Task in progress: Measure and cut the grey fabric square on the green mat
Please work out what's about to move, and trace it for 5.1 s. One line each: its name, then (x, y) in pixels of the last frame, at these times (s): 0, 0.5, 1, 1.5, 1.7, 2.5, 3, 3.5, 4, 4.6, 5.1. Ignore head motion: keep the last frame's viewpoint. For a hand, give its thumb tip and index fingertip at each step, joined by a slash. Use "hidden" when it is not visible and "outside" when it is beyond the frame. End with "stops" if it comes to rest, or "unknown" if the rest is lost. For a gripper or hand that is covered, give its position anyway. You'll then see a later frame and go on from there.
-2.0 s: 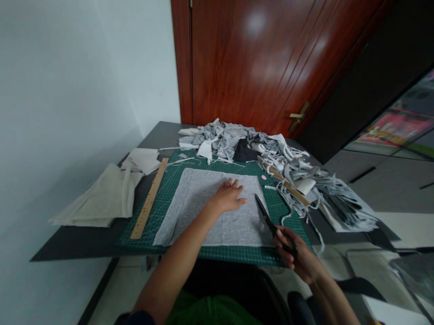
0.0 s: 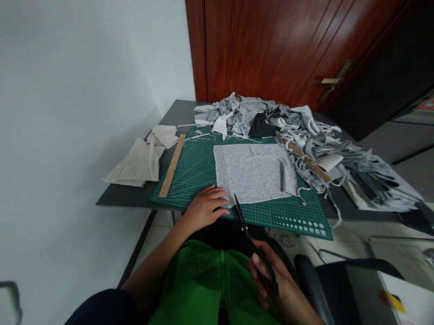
black tailor's scissors: (246, 233) (245, 231) (244, 231) (243, 225) (242, 221) (238, 215) (238, 215) (237, 215) (235, 207) stops
right hand: (254, 253)/(245, 244) (250, 253)/(244, 244) (249, 255)/(244, 245) (248, 245)/(245, 239) (245, 237)/(244, 233) (239, 229)/(238, 225) (239, 230)/(239, 226) (238, 231)/(238, 225) (236, 216)/(237, 215) (234, 213)/(235, 211) (241, 217)/(240, 217)

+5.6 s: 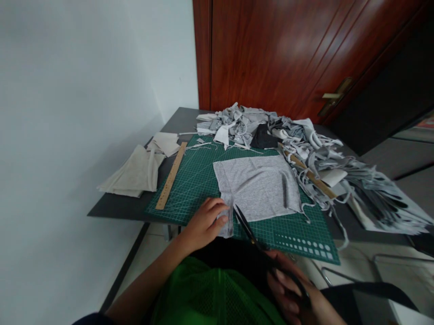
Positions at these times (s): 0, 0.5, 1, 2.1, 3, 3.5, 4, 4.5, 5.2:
black tailor's scissors: (254, 242) (294, 247) hidden (240, 233) (239, 234) (239, 228) (235, 220) stops
grey fabric square: (257, 187) (262, 191) (260, 197) (255, 197) stops
left hand: (229, 219)/(232, 211) (237, 239)/(228, 203) (232, 233)/(230, 202) (233, 251)/(222, 203) stops
right hand: (276, 267)/(263, 257) (305, 261)/(293, 268) unknown

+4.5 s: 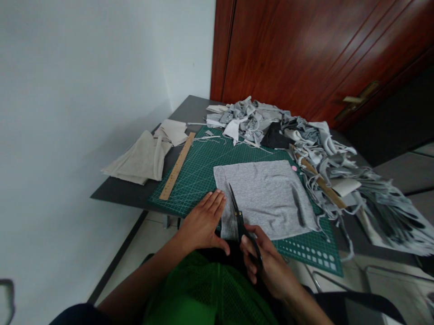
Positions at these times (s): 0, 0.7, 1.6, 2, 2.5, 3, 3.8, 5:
black tailor's scissors: (240, 218) (239, 219) (237, 224) (240, 226) (241, 216) (237, 206) stops
right hand: (242, 235)/(241, 230) (241, 236)/(240, 230) (245, 244)/(238, 238) (251, 247)/(242, 242) (246, 225)/(246, 231) (240, 214)/(241, 220) (239, 215)/(240, 220) (239, 214)/(240, 217)

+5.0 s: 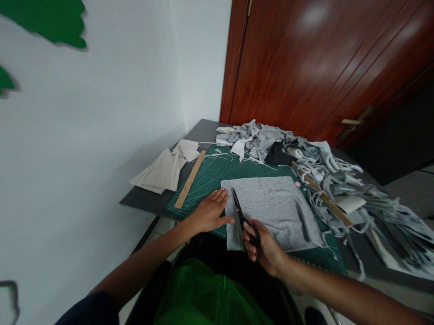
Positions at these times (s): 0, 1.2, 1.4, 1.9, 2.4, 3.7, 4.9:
black tailor's scissors: (241, 214) (239, 207) (238, 207) (239, 207) (237, 201) (258, 173) (261, 178)
narrow grey fabric strip: hidden (231, 226) (231, 226) (231, 226) (231, 226) (231, 181) hidden
left hand: (234, 222)/(229, 195) (235, 223)/(230, 196) (234, 223)/(230, 196) (233, 223)/(230, 196) (234, 223)/(229, 196) (232, 171)/(226, 174) (249, 180)/(243, 174)
right hand: (244, 222)/(246, 226) (237, 211)/(241, 215) (236, 211)/(240, 215) (239, 210)/(242, 213) (234, 205)/(240, 208) (259, 185)/(259, 179) (322, 164)/(332, 165)

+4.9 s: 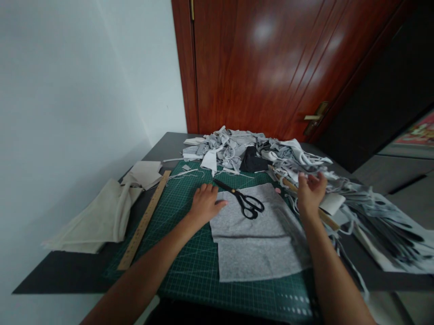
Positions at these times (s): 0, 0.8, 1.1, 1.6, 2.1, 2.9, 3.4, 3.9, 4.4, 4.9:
black tailor's scissors: (239, 195) (241, 197) (286, 175) (306, 180) (309, 189) stops
grey fabric square: (256, 231) (244, 232) (233, 223) (232, 224) (232, 220) (234, 214) (233, 213) (237, 216) (232, 225) (232, 225)
left hand: (226, 201)/(219, 194) (212, 190)/(210, 190) (199, 183)/(198, 175) (198, 182)/(196, 178) (198, 185)/(198, 180) (221, 205)/(218, 186) (220, 202)/(215, 181) (242, 242)/(239, 205) (225, 255)/(231, 213) (237, 305)/(242, 243)
right hand: (299, 170)/(309, 168) (242, 198)/(251, 206) (288, 173)/(288, 186) (303, 182)/(305, 180) (256, 190)/(255, 183) (241, 206)/(246, 188) (239, 207)/(244, 188) (236, 212)/(244, 192) (284, 186)/(284, 184) (282, 189)/(278, 186)

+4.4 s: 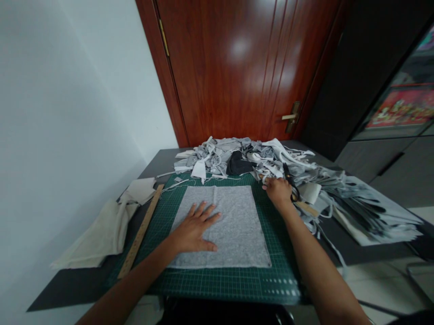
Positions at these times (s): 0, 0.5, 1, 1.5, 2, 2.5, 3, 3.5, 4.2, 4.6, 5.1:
left hand: (216, 255)/(220, 216) (226, 297)/(229, 241) (238, 303)/(230, 246) (230, 272)/(212, 233) (239, 302)/(225, 243) (235, 304)/(223, 244) (235, 304)/(222, 244) (234, 298)/(220, 241) (231, 288)/(219, 236) (231, 286)/(223, 240) (174, 233)/(165, 223)
right hand: (267, 184)/(268, 182) (267, 187)/(263, 185) (242, 192)/(242, 188) (237, 199)/(240, 190) (241, 200)/(244, 190) (238, 201)/(243, 191) (238, 201)/(243, 190) (238, 202)/(244, 191) (238, 197)/(246, 186) (237, 204)/(245, 188) (244, 191)/(250, 185)

